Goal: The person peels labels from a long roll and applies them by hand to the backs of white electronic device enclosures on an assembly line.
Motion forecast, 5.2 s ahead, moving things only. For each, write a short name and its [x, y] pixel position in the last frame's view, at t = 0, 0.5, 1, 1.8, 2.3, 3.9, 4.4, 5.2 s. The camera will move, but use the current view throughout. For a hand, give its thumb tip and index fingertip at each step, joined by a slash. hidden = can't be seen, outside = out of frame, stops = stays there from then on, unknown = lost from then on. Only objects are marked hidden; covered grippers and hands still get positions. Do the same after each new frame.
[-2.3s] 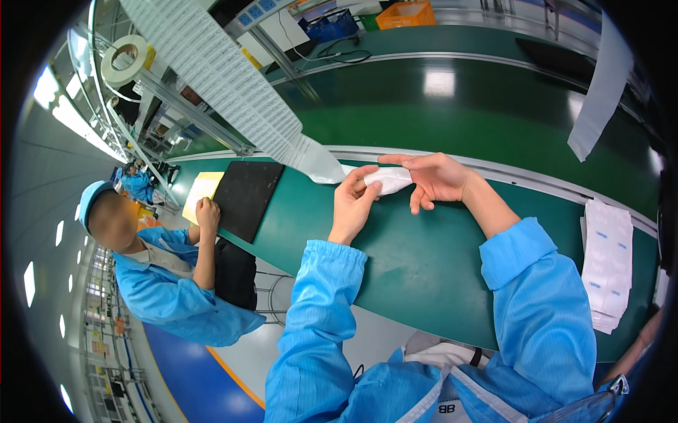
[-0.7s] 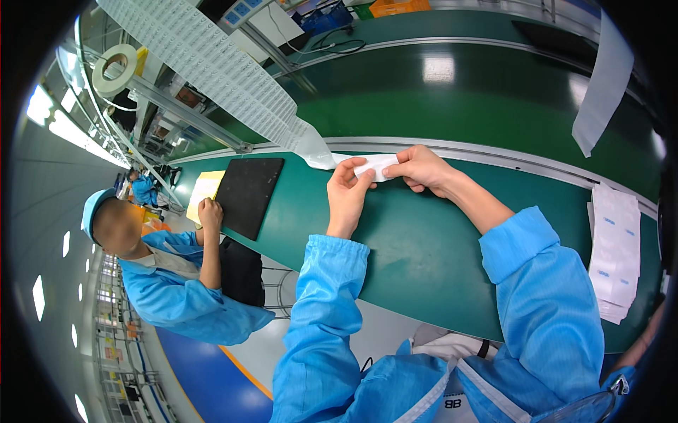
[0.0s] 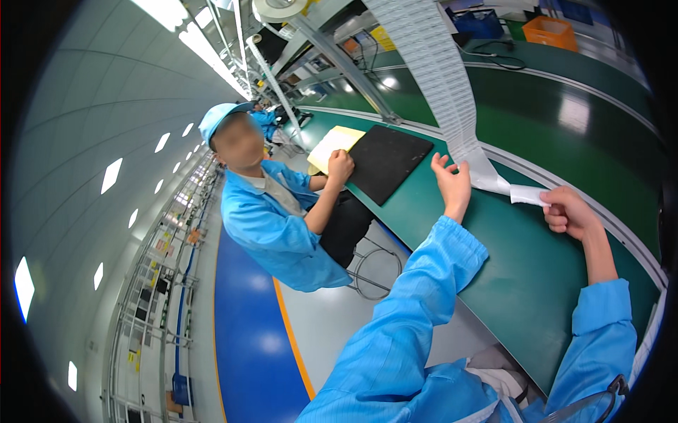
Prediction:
long white strip of printed labels: [453, 106] [495, 103] [515, 116] [540, 122] [512, 117] hidden [534, 154] [573, 156]
left hand: [464, 161]/[437, 153] [472, 159]/[452, 147] [508, 162]/[498, 141] [529, 181]/[529, 162] [503, 161]/[498, 145] [511, 186]/[507, 161] [513, 197]/[503, 157] [550, 218]/[554, 176]
right hand: [543, 191]/[551, 210] [572, 168]/[577, 185] [555, 173]/[552, 164] [551, 176]/[547, 168] [522, 188]/[520, 187] [554, 185]/[551, 176] [552, 200]/[548, 206] [588, 176]/[579, 170]

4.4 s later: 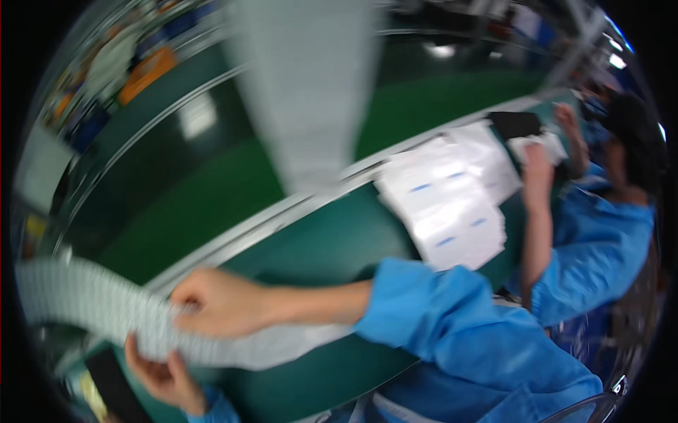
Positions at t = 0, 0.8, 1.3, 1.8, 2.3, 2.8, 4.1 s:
long white strip of printed labels: [132, 315] [148, 273] [140, 290] [133, 304] stops
small printed label: hidden [206, 312] [190, 309] [181, 316] [179, 317] [184, 317] [189, 332]
left hand: [171, 350]/[132, 331] [201, 338]/[161, 308] [184, 338]/[155, 315] [179, 341]/[158, 324] [175, 341]/[161, 328] [174, 340]/[161, 332] [184, 334]/[183, 333]
right hand: [184, 325]/[192, 323] [170, 282]/[163, 279] [182, 321]/[152, 260] [186, 333]/[157, 313] [186, 336]/[160, 317] [188, 328]/[182, 319] [190, 342]/[177, 329]

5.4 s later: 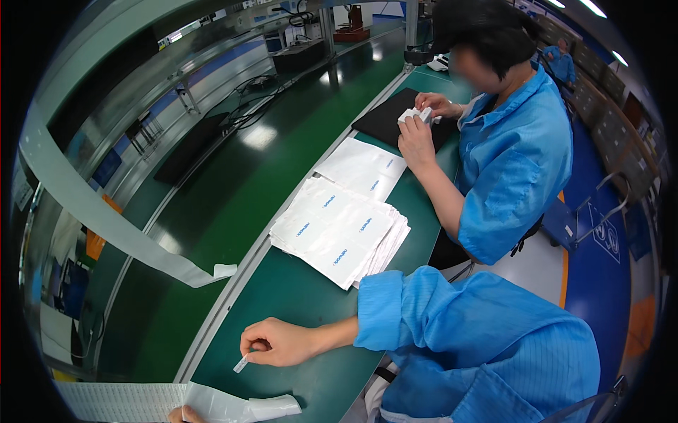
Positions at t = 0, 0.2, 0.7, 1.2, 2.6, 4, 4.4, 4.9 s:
long white strip of printed labels: [143, 402] [146, 412] [144, 412] [147, 409] outside [106, 381] stops
small printed label: [242, 364] [239, 379] [242, 385] [245, 390] [253, 391] [395, 262] [375, 258] [356, 259]
black foam tray: [394, 121] [394, 121] [394, 121] [394, 121] [394, 121] [273, 150] [200, 235] [183, 326]
white square device enclosure: hidden hidden hidden hidden [308, 96] [285, 112] [189, 185] [130, 319]
white square device enclosure: hidden hidden hidden hidden [296, 108] [284, 128] [197, 204] [155, 315]
white square device enclosure: hidden hidden hidden hidden [283, 120] [280, 144] [201, 227] [175, 320]
white square device enclosure: hidden hidden hidden hidden [266, 135] [274, 167] [209, 257] [204, 322]
left hand: [185, 409]/[189, 411] [178, 417]/[177, 419] [181, 422]/[179, 421] outside [218, 416]/[215, 411] [228, 167]/[225, 176] [168, 279]/[170, 287] [205, 378]/[214, 381]
right hand: [251, 359]/[254, 357] [246, 375]/[250, 374] [244, 379]/[253, 376] [250, 385]/[256, 380] [260, 387]/[263, 381] [388, 293]/[395, 260] [377, 289]/[377, 259] [367, 290]/[361, 258]

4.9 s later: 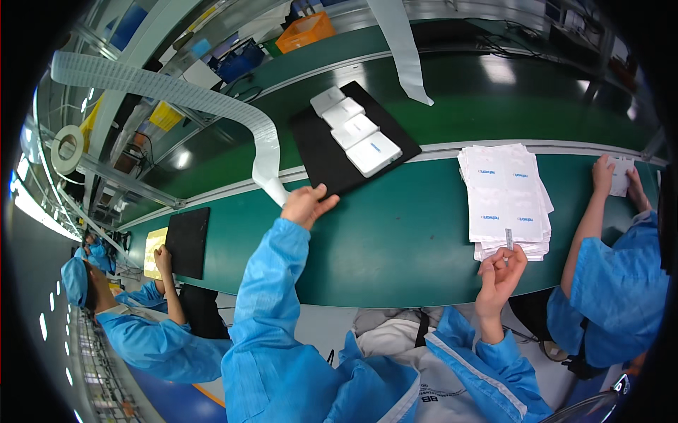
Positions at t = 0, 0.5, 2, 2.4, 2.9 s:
small printed label: [510, 239] [473, 237] [363, 214] [350, 232] [328, 243]
black foam tray: [353, 140] [371, 214] [390, 241] stops
white square device enclosure: [328, 102] [316, 174] [319, 225] [328, 229] [351, 238]
white square device enclosure: [342, 114] [351, 181] [365, 212] stops
white square device enclosure: [355, 131] [388, 195] [396, 200] stops
white square device enclosure: [373, 153] [428, 209] [446, 195] stops
left hand: [324, 184]/[326, 191] [413, 286]/[420, 285] [323, 245]/[315, 201] [324, 261]/[324, 207] [325, 259]/[316, 212]
right hand: [489, 264]/[513, 242] [460, 268]/[477, 241] [368, 209]/[374, 215] [352, 224]/[358, 229] [331, 237]/[342, 239]

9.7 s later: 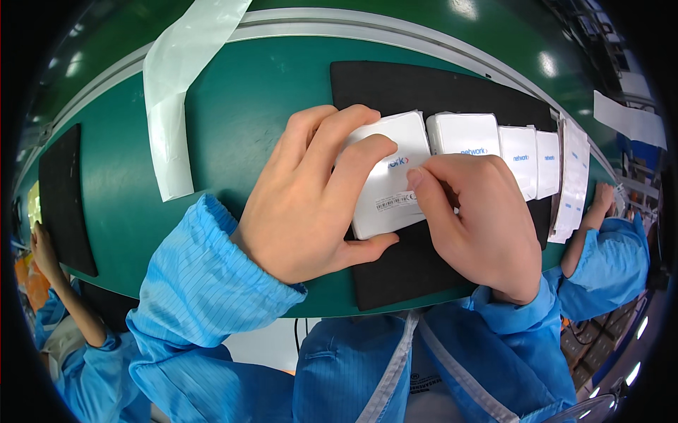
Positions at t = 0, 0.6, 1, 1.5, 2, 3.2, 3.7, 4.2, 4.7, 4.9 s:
long white strip of printed labels: [193, 47] [193, 47] [193, 47] [193, 47] [193, 47] outside [142, 78] [84, 162] [45, 195] hidden
white square device enclosure: [390, 174] [388, 176] [390, 178] [400, 178] [423, 187] hidden hidden hidden hidden hidden
left hand: [360, 229]/[391, 147] [364, 229]/[391, 177] [368, 230]/[390, 177] [368, 223]/[382, 152] [367, 229]/[374, 147] unknown
right hand: [421, 175]/[434, 196] [427, 180]/[440, 192] [446, 172]/[448, 169] [426, 280]/[385, 217] [451, 257]/[463, 186] [271, 107]/[247, 81] [311, 203]/[192, 139] [389, 400]/[351, 324] outside outside

